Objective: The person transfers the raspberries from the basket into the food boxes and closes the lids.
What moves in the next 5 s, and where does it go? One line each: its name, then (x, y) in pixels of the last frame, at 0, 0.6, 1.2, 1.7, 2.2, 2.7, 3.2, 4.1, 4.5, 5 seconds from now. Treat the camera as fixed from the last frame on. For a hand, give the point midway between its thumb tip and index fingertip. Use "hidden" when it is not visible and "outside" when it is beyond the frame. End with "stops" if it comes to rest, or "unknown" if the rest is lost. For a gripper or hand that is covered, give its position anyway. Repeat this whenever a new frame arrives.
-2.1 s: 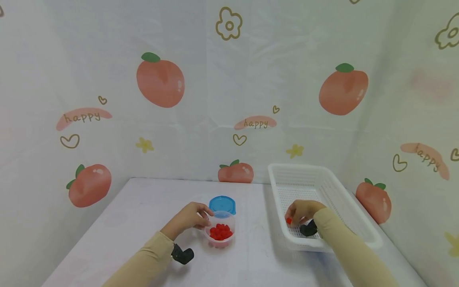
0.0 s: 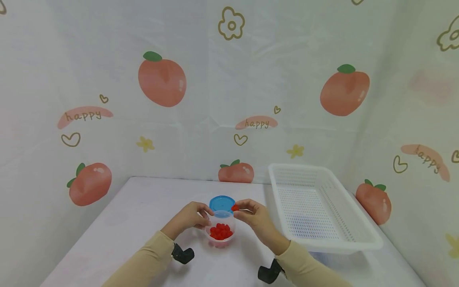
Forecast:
red raspberry: (235, 208) (232, 220) hidden hidden hidden hidden hidden hidden hidden hidden
left hand: (209, 221) (210, 221) (210, 221) (209, 221) (211, 220) (207, 200) (206, 185) (206, 197) stops
right hand: (232, 210) (229, 222) (228, 224) (228, 224) (230, 216) (238, 185) (237, 182) (235, 199) (236, 202) (233, 199)

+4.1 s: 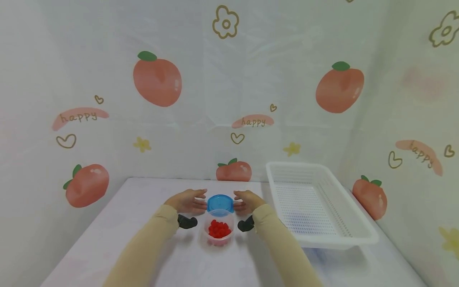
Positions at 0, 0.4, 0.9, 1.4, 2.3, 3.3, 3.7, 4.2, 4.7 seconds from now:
round blue plastic lid: (220, 205) (222, 204) (221, 197) (220, 189) (220, 186) (220, 193) (221, 200) (219, 215) (218, 221)
left hand: (204, 196) (205, 198) (206, 196) (206, 188) (205, 190) (206, 191) (205, 197) (205, 210) (204, 218)
right hand: (233, 198) (234, 201) (231, 198) (231, 191) (232, 184) (232, 189) (231, 197) (231, 212) (230, 219)

